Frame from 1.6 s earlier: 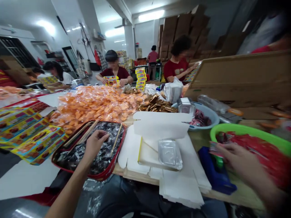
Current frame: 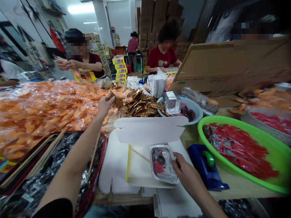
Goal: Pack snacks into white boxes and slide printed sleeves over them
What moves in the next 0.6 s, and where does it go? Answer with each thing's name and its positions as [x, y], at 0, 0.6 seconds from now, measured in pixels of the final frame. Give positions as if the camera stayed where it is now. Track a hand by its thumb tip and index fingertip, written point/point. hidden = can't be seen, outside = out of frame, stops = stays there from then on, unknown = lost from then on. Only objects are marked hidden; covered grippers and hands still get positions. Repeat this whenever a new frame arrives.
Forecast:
gold foil sachet: [110, 96] [163, 165]
left hand: [114, 98]/[112, 101] [164, 163]/[161, 150]

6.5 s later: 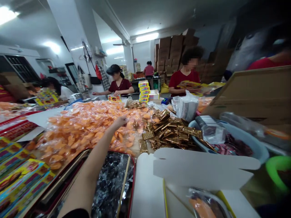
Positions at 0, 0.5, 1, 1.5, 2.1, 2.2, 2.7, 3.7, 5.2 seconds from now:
white folding snack box with yellow printed exterior: [200, 191] [200, 191] [200, 191] [200, 191] [200, 191] [200, 191] [200, 191] [197, 201] [206, 217]
small foil tray: [211, 205] [211, 205] [211, 205] [211, 205] [211, 205] [211, 205] [211, 205] [201, 210] outside
gold foil sachet: hidden hidden [211, 210] [211, 210] [211, 210] [211, 210] [211, 210] [205, 215] outside
orange snack in clear wrapper: [201, 208] [201, 208] [202, 217] [183, 213] outside outside [172, 210] hidden [173, 211]
orange snack in clear wrapper: hidden hidden [127, 124] [122, 179] [183, 205] [182, 205] [182, 205] [180, 204] [187, 212]
left hand: [129, 121]/[127, 123] [139, 131]/[140, 128] [129, 126]/[129, 125] [120, 185]/[124, 170] [170, 212]/[179, 196] [170, 212]/[181, 192] outside/[192, 208] outside unknown

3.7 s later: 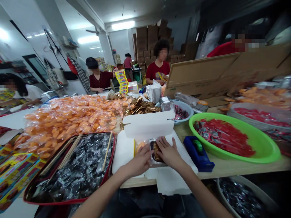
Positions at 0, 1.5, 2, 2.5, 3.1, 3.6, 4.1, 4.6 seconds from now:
white folding snack box with yellow printed exterior: [151, 144] [154, 149] [154, 150] [155, 157] [153, 168] [152, 150] stops
right hand: [159, 150]/[156, 142] [169, 136]/[166, 135] [169, 137]/[166, 136] [171, 163]/[168, 146] [173, 159]/[169, 153] [172, 133]/[170, 136] [170, 136]/[167, 141] [170, 146]/[165, 138]

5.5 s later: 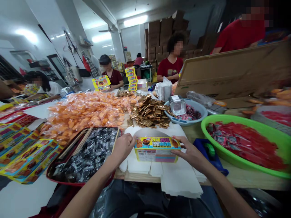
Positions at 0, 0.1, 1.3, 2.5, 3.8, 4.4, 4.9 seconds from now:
white folding snack box with yellow printed exterior: [157, 149] [157, 148] [155, 146] [150, 141] [181, 138] [186, 140] [186, 141]
strip of clear tape: hidden hidden hidden hidden hidden [216, 159] [219, 165]
left hand: [135, 137]/[132, 147] [135, 139]/[132, 148] [133, 150]/[139, 140] [137, 156]/[138, 152] [169, 148]/[175, 145] [167, 147]/[173, 144] [166, 147]/[173, 144]
right hand: [172, 149]/[171, 138] [172, 149]/[172, 138] [172, 143]/[169, 138] [171, 142]/[167, 140] [187, 130]/[181, 130] [216, 162]/[218, 166] [225, 171]/[222, 175]

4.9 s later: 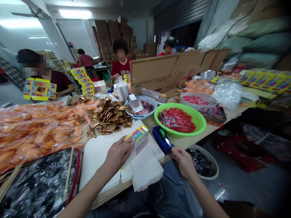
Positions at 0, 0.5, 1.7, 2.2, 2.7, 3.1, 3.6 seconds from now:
white folding snack box with yellow printed exterior: [138, 140] [136, 141] [116, 151] hidden hidden hidden hidden
strip of clear tape: [169, 144] [159, 151] hidden hidden hidden hidden hidden
left hand: [130, 148]/[135, 143] [131, 147]/[135, 144] [128, 149]/[129, 139] outside outside outside/[57, 213] outside
right hand: [172, 147]/[172, 150] [162, 151]/[161, 151] unknown

